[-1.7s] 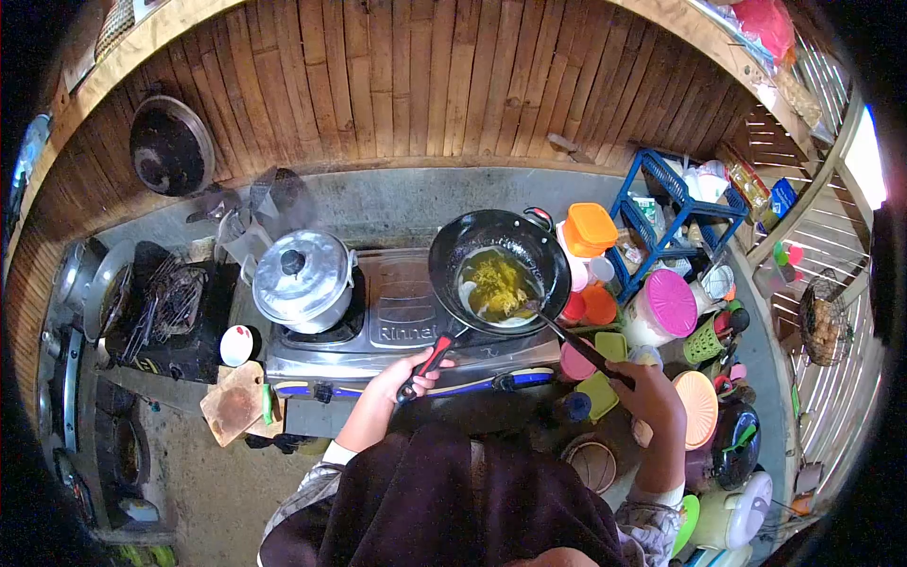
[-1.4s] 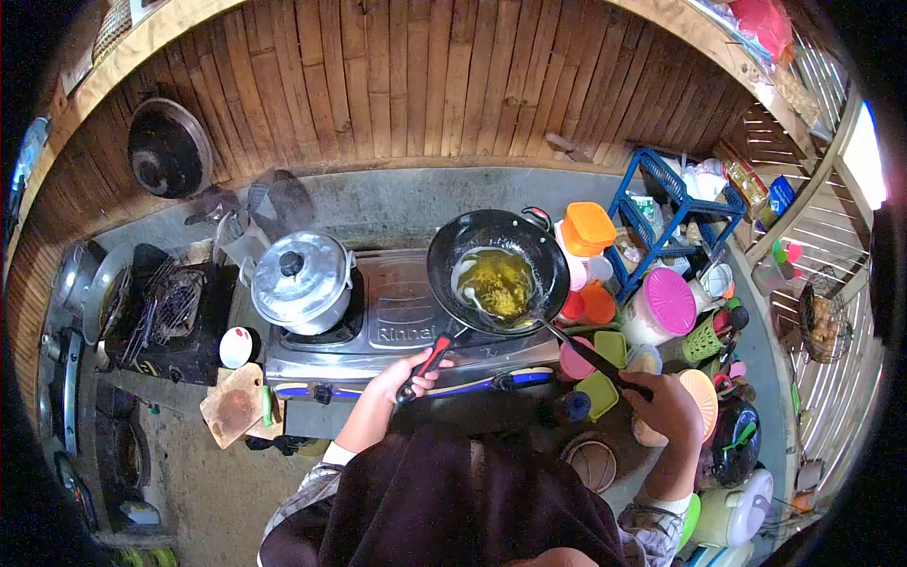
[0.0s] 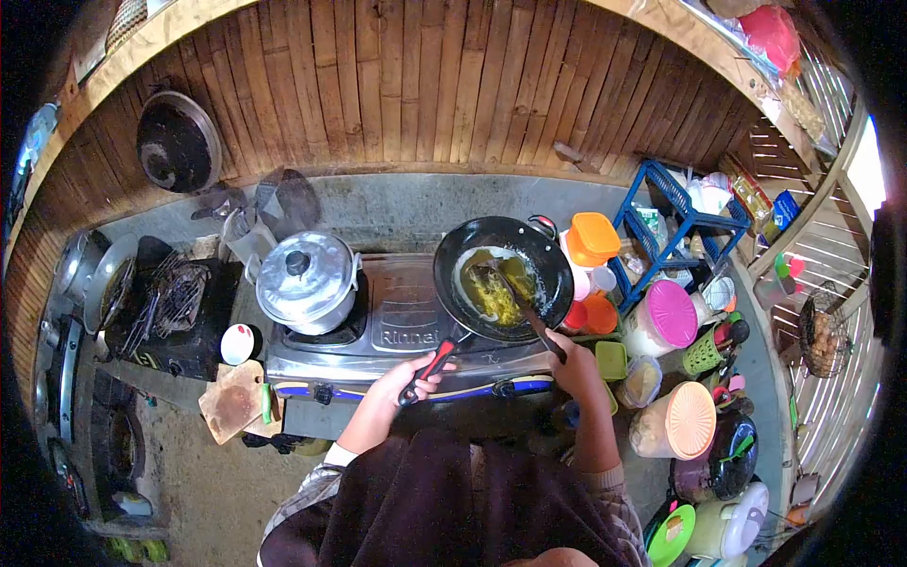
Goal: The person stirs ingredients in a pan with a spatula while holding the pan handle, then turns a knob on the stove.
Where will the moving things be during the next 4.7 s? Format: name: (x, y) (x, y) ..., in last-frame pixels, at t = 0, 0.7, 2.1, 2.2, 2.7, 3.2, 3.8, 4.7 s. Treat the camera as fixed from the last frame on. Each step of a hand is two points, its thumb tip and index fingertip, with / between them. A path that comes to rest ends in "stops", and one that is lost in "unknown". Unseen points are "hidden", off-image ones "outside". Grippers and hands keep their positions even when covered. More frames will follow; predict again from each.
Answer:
metal spatula with dark handle: (529, 312) (579, 346) (657, 349) (671, 354) (609, 337) (591, 335) (641, 344) (621, 325)
right hand: (553, 356)/(554, 332) (612, 391)/(616, 381) (615, 368)/(617, 366) (620, 370)/(620, 370) (562, 363)/(571, 353) (566, 371)/(570, 359) (625, 372)/(621, 377) (586, 363)/(586, 356)

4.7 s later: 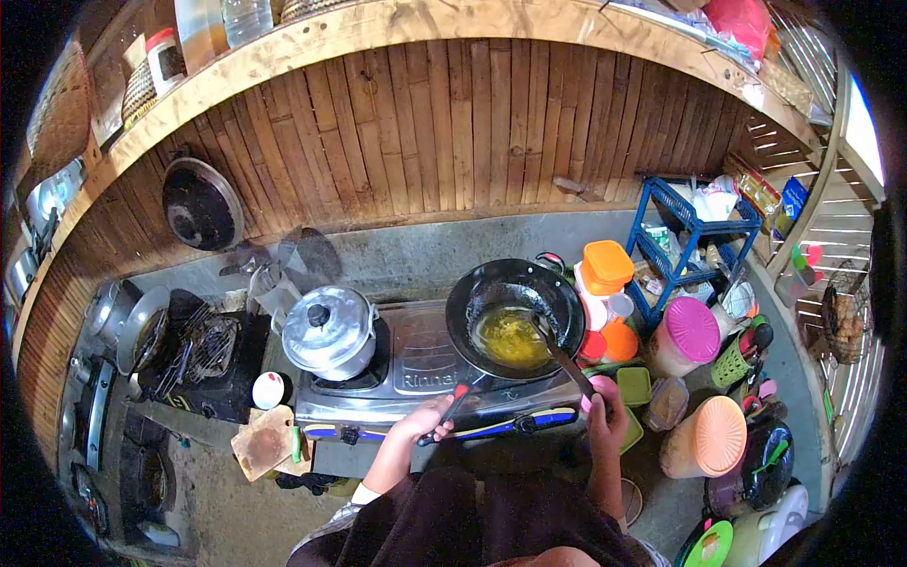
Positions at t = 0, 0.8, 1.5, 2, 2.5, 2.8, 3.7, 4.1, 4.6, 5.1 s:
metal spatula with dark handle: (563, 357) (559, 368) (542, 371) (529, 349) stops
left hand: (451, 393)/(455, 406) (454, 392)/(456, 407) (454, 392)/(460, 406) (457, 382)/(461, 395) (454, 363)/(465, 374) (452, 361)/(463, 371) (453, 363)/(463, 374) (453, 362)/(464, 373) (453, 365)/(463, 377) (452, 370)/(464, 380)
right hand: (596, 392)/(595, 385) (610, 398)/(599, 397) (580, 401)/(566, 396) (519, 425)/(514, 435) (524, 419)/(518, 437) stops

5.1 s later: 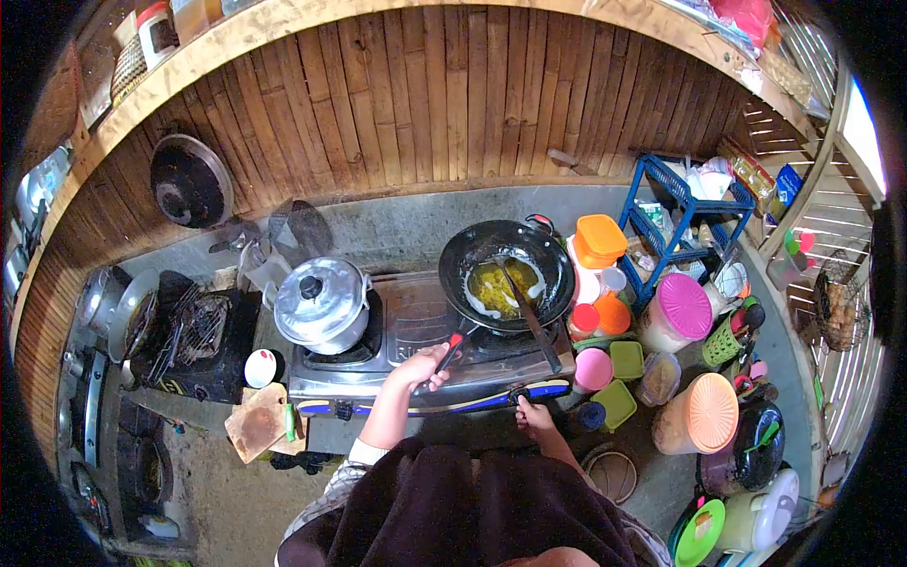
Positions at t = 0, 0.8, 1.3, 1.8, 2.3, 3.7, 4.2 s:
metal spatula with dark handle: (527, 312) (526, 323) (539, 323) (564, 339) (549, 317) (524, 346) (528, 319)
left hand: (447, 340)/(459, 351) (447, 354)/(457, 364) (446, 359)/(458, 369) (447, 360)/(454, 375) (447, 361)/(457, 372) (437, 363)/(463, 367) (440, 364)/(463, 368)
right hand: (518, 392)/(518, 406) (564, 354)/(550, 356) (576, 371)/(576, 356) (642, 369)/(630, 371) (597, 361)/(594, 356) (592, 386)/(594, 370) (569, 345)/(571, 333)

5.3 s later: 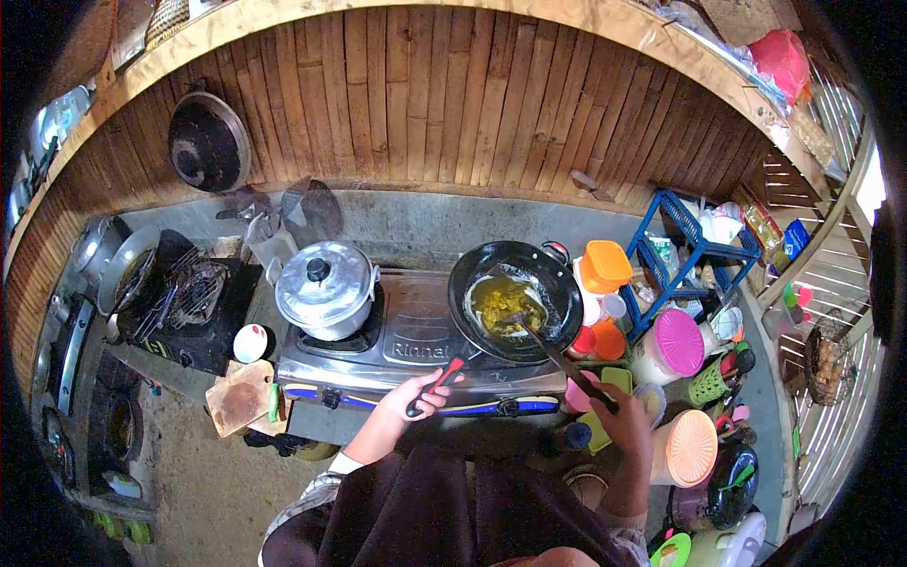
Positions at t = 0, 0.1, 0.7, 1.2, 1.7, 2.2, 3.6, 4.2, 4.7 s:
metal spatula with dark handle: (560, 360) (549, 349) (553, 338) (582, 376) (577, 373) (551, 361) (582, 376) (540, 336) (561, 347)
right hand: (595, 402)/(599, 383) (577, 386)/(582, 367) (577, 372)/(581, 353) (623, 415)/(624, 396) (616, 409)/(615, 391) (586, 402)/(589, 385) (623, 418)/(623, 398) (564, 375)/(567, 353) (587, 387)/(591, 364)

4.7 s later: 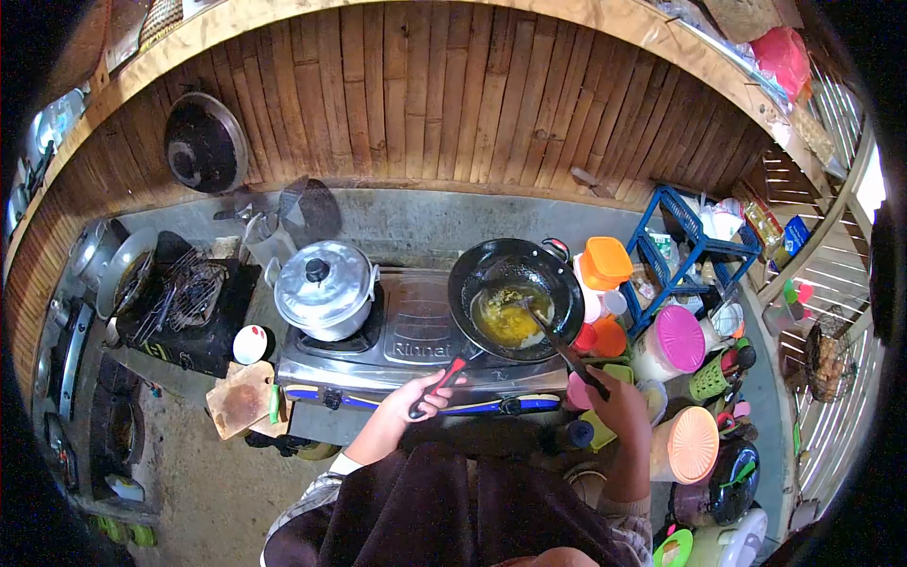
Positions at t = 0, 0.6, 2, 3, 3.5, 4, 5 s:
metal spatula with dark handle: (563, 346) (585, 372) (574, 370) (593, 384) (594, 384) (592, 384) (557, 348)
right hand: (590, 386)/(593, 362) (627, 412)/(626, 393) (609, 409)/(612, 387) (634, 427)/(635, 407) (632, 426)/(635, 406) (631, 425)/(633, 405) (586, 387)/(589, 367)

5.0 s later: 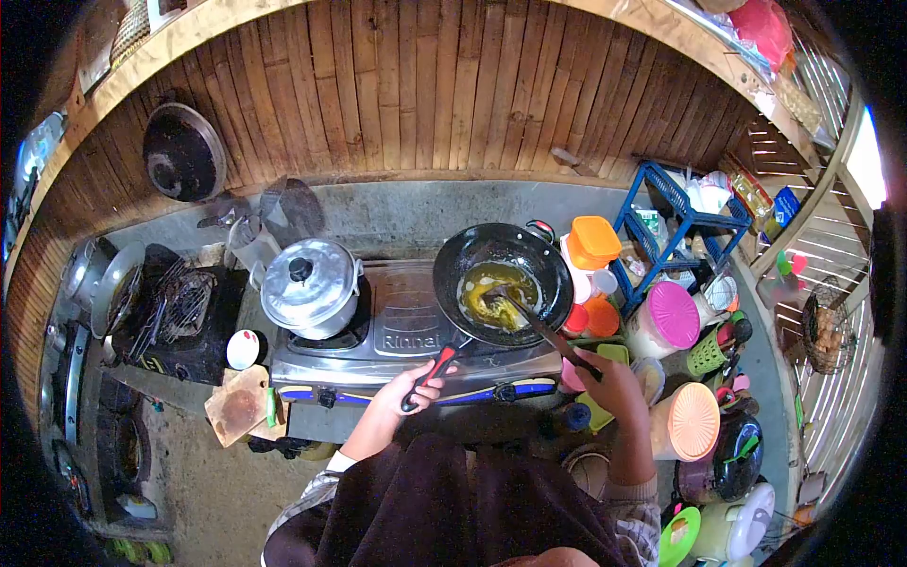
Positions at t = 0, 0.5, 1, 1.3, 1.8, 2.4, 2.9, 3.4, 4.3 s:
metal spatula with dark handle: (546, 332) (547, 317) (576, 358) (587, 363) (591, 366) (586, 363) (583, 363) (555, 342) (520, 332)
right hand: (578, 369)/(580, 349) (567, 351)/(572, 330) (611, 392)/(610, 370) (629, 399)/(626, 380) (633, 403)/(631, 383) (630, 401)/(626, 381) (627, 401)/(623, 380) (591, 381)/(591, 365) (522, 391)/(518, 398)

